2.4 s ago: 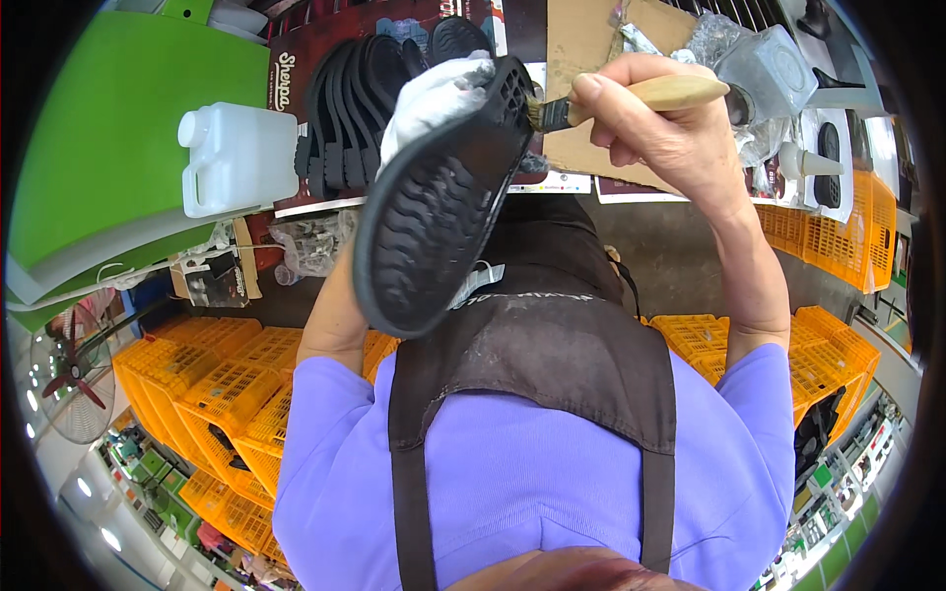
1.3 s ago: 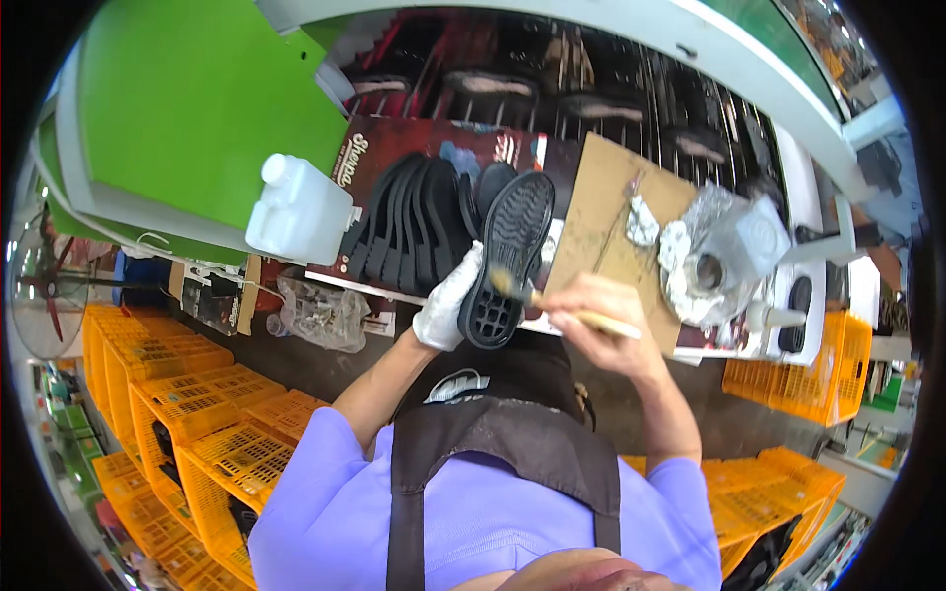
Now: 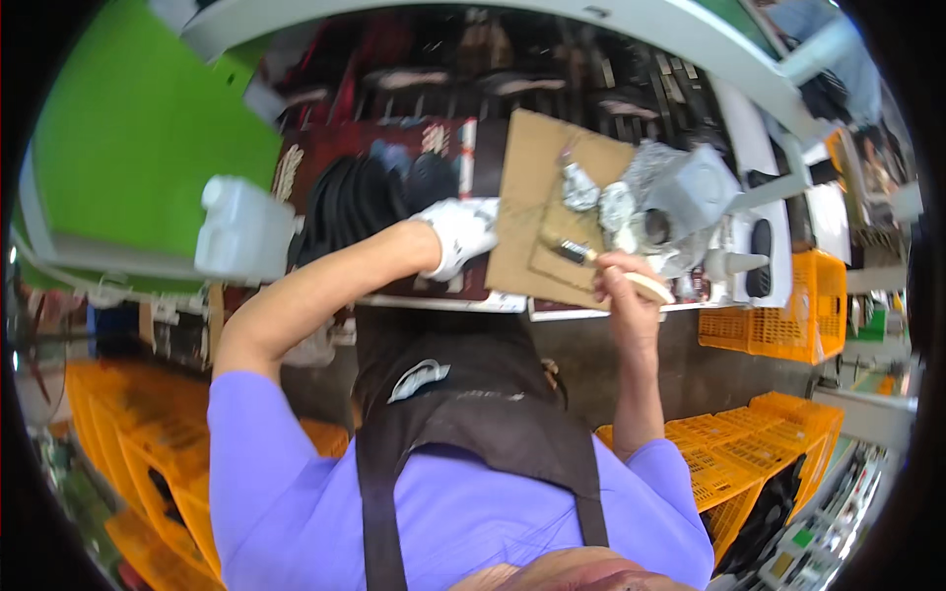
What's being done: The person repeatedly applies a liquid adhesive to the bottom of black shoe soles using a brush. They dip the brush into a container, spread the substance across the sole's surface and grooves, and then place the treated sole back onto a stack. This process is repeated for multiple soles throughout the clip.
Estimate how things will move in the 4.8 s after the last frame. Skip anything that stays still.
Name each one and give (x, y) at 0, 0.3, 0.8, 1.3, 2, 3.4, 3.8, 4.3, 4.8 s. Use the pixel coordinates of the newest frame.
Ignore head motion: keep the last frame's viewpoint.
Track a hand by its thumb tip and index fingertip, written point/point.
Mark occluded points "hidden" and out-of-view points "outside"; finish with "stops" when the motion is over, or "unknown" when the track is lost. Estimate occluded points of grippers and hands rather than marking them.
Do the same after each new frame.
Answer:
wooden-handled brush: (606, 264) (641, 266) (673, 261) (690, 240) (686, 254) (582, 260) (601, 249) (597, 261) (541, 263)
black shoe sole: hidden hidden (354, 146) (341, 173) (501, 208) (516, 225) (512, 230) (518, 233) (512, 229)
left hand: (458, 263)/(491, 240) (450, 254)/(471, 236) (368, 147)/(336, 135) (334, 207)/(360, 181) (458, 201)/(511, 211) (565, 243)/(550, 191) (573, 259)/(566, 209) (577, 258)/(571, 203) (511, 218)/(538, 214)
right hand: (607, 271)/(600, 261) (646, 267)/(636, 260) (679, 262)/(674, 253) (681, 230)/(680, 232) (678, 240)/(676, 246) (568, 261)/(581, 252) (605, 248)/(602, 242) (584, 256)/(596, 249) (523, 260)/(536, 249)

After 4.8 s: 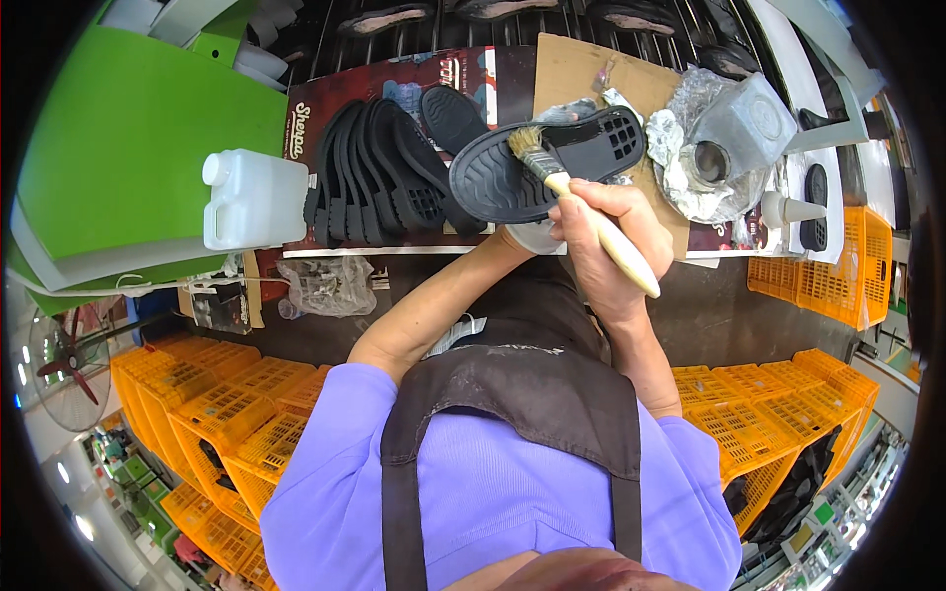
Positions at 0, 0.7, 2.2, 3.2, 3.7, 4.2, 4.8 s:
wooden-handled brush: (579, 205) (558, 202) (569, 188) (550, 217) (538, 228) (582, 230) (609, 155)
black shoe sole: (547, 163) (554, 183) (512, 184) (521, 189) (532, 239) (528, 250) (520, 169)
left hand: (545, 150)/(576, 145) (589, 242)/(579, 232) (461, 179)/(510, 177) (524, 214)/(518, 162) (518, 203)/(543, 231) (509, 216)/(533, 219) (462, 165)/(526, 165)
right hand: (557, 202)/(572, 189) (538, 209)/(547, 192) (560, 187)/(555, 180) (548, 222)/(543, 211) (551, 240)/(536, 221) (596, 251)/(581, 238) (610, 167)/(597, 146)

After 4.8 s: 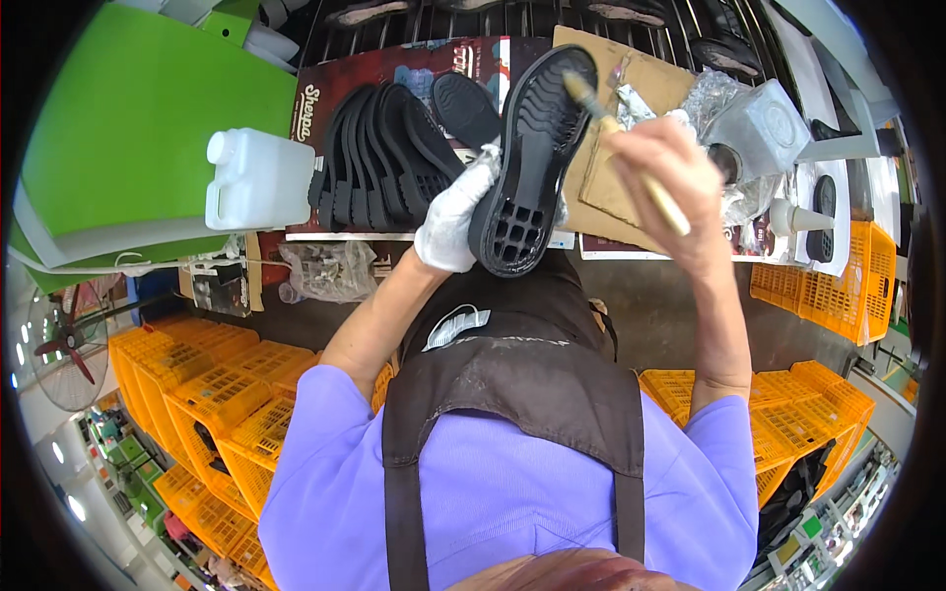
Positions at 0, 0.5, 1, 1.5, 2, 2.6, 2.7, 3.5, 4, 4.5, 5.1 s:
wooden-handled brush: (624, 149) (620, 137) (550, 207) (608, 126) (587, 167) (597, 175) (599, 175) (634, 178) (612, 171) (570, 113) (550, 201)
black shoe sole: (532, 160) (515, 171) (504, 158) (507, 176) (499, 150) (415, 174) (419, 193) (430, 190) (455, 139) (491, 159) (479, 158)
left hand: (473, 153)/(538, 155) (468, 155)/(527, 166) (450, 152)/(504, 156) (468, 163)/(517, 170) (488, 166)/(488, 117) (509, 213)/(480, 117) (504, 210)/(472, 122) (500, 174)/(476, 110) (402, 130)/(475, 119) (431, 135)/(509, 142) (426, 134)/(492, 133)
right hand: (624, 162)/(613, 139) (620, 148)/(614, 127) (548, 230)/(533, 209) (597, 130)/(595, 113) (563, 164)/(570, 169) (569, 171)/(585, 174) (570, 163)/(585, 176) (675, 141)/(637, 164) (624, 177)/(608, 158) (563, 108)/(556, 104) (539, 214)/(528, 200)

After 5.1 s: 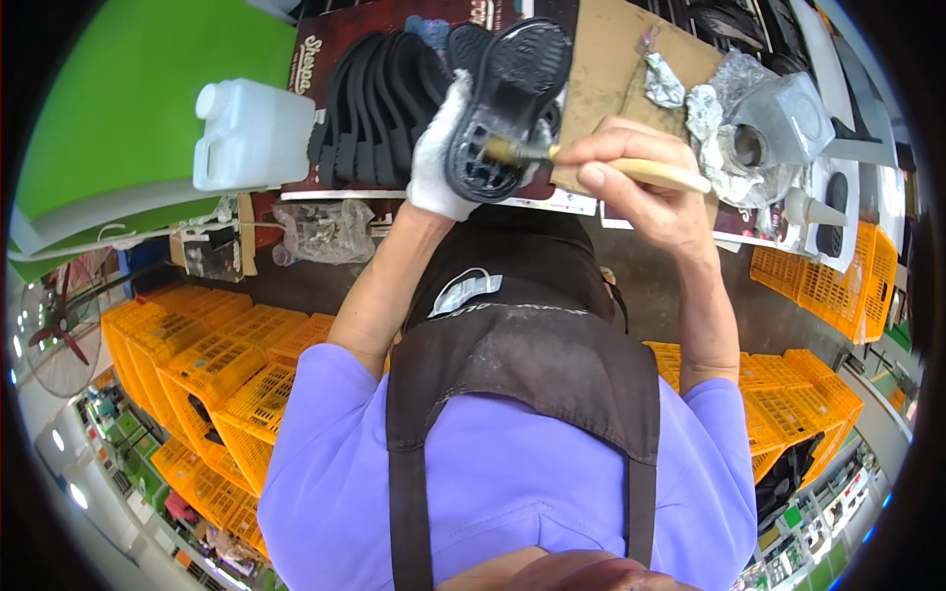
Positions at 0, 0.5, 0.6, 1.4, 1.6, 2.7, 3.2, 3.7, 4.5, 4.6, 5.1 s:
wooden-handled brush: (594, 163) (670, 78) (676, 58) (544, 95) (565, 78) (607, 130) (686, 80) (683, 89) (719, 175) (734, 180) (795, 183)
black shoe sole: (507, 111) (523, 135) (532, 149) (546, 174) (535, 163) (497, 92) (494, 96) hidden hidden hidden hidden
black shoe sole: (469, 50) (469, 50) (469, 50) (469, 50) (469, 50) (469, 50) (469, 50) (469, 50) (469, 50) (464, 23) outside
crumpled white rag: (662, 83) (659, 77) (650, 52) (519, 126) (539, 104) (558, 140) (649, 84) (645, 72) stops
left hand: (448, 81)/(524, 85) (481, 87)/(539, 118) (495, 98)/(548, 137) (506, 120)/(557, 135) (497, 110)/(549, 124) (437, 79)/(497, 73) (429, 99)/(488, 85) unknown
right hand: (581, 175)/(569, 159) (670, 85)/(665, 72) (658, 63)/(655, 50) (531, 126)/(525, 107) (551, 109)/(545, 88) (546, 168)/(570, 157) (665, 83)/(677, 71) (659, 98)/(669, 82) (709, 170)/(707, 147) (727, 181)/(726, 157) (798, 179)/(793, 174)

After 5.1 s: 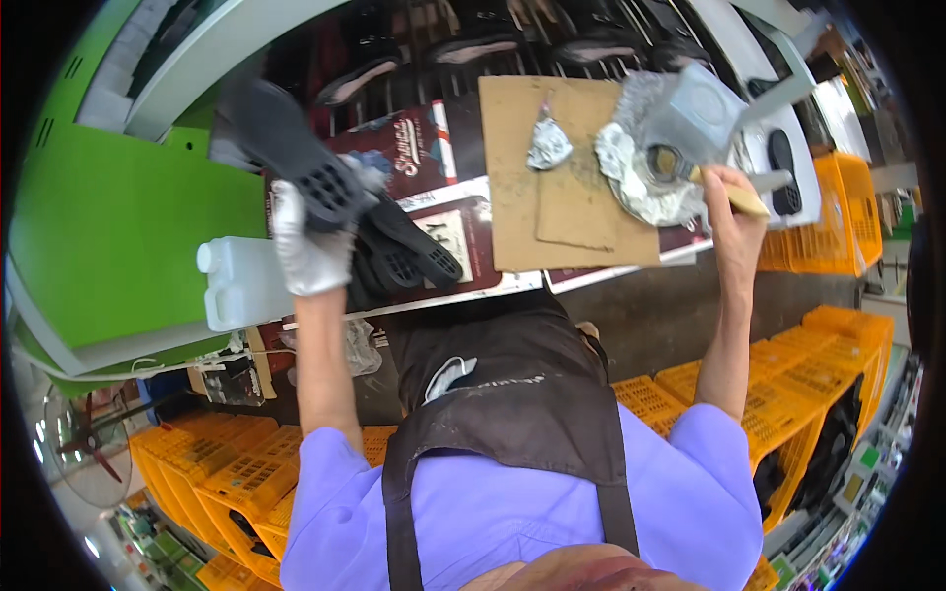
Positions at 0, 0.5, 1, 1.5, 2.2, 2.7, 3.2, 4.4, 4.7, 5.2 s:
wooden-handled brush: (709, 182) (630, 210) (650, 211) (691, 170) (715, 200) (708, 197) (596, 227) (554, 243) (514, 253) (522, 225)
black shoe sole: (293, 152) (412, 112) (425, 111) (493, 191) (510, 216) (444, 227) (480, 229) (468, 243) (469, 240) (453, 283)
left hand: (275, 189)/(331, 155) (391, 195)/(437, 182) (368, 183)/(443, 168) (459, 229)/(465, 179) (512, 225)/(496, 186) (521, 220)/(500, 174) (568, 222)/(541, 172) (553, 226)/(537, 190) (548, 249)/(540, 247) (563, 292)/(560, 258)
right hand: (709, 177)/(705, 174) (629, 213)/(628, 209) (643, 213)/(641, 206) (680, 163)/(684, 164) (701, 189)/(700, 188) (709, 203)/(704, 195) (596, 225)/(599, 216) (539, 244)/(550, 231) (498, 259)/(503, 244) (510, 230)/(506, 220)

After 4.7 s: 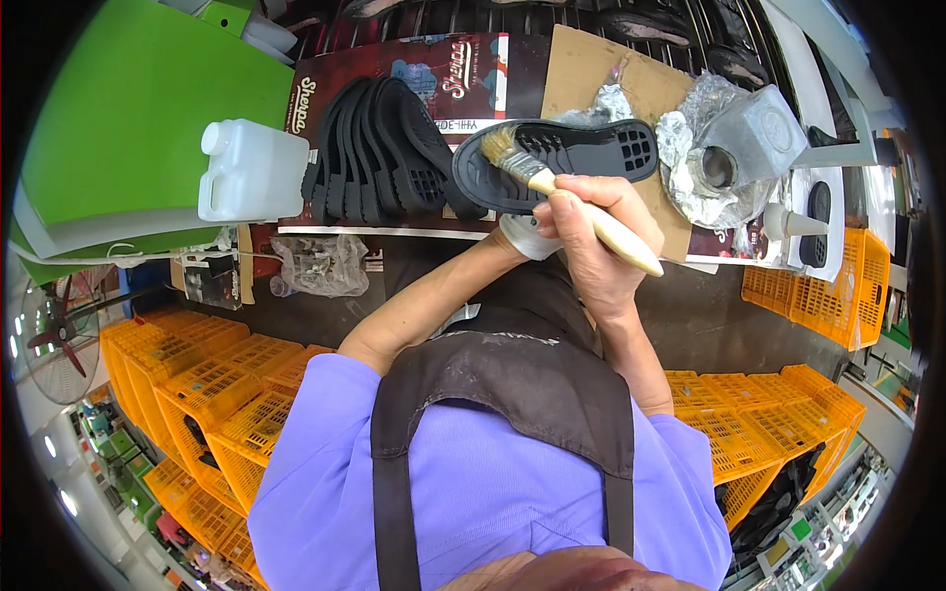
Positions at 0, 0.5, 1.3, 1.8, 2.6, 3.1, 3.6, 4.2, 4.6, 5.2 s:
wooden-handled brush: (568, 199) (586, 172) (585, 154) (580, 171) (558, 201) (541, 202) (528, 208) (602, 215) (642, 203) (524, 220)
black shoe sole: (554, 160) (562, 196) (531, 196) (517, 185) (501, 165) (511, 198) (524, 232) (502, 226) (465, 166) (502, 190)
left hand: (589, 210)/(579, 205) (597, 258)/(601, 221) (513, 211)/(546, 196) (461, 174)/(521, 180) (460, 149)/(508, 147) (495, 171)/(526, 172) (510, 188)/(522, 234) (482, 174)/(519, 222) (541, 193)/(538, 168) (557, 229)/(556, 222)
right hand: (549, 201)/(559, 187) (573, 173)/(569, 162) (579, 149)/(572, 150) (576, 162)/(572, 162) (550, 201)/(546, 198) (536, 201)/(532, 197) (534, 219)/(526, 204) (610, 232)/(602, 221) (662, 209)/(653, 197) (512, 221)/(512, 211)

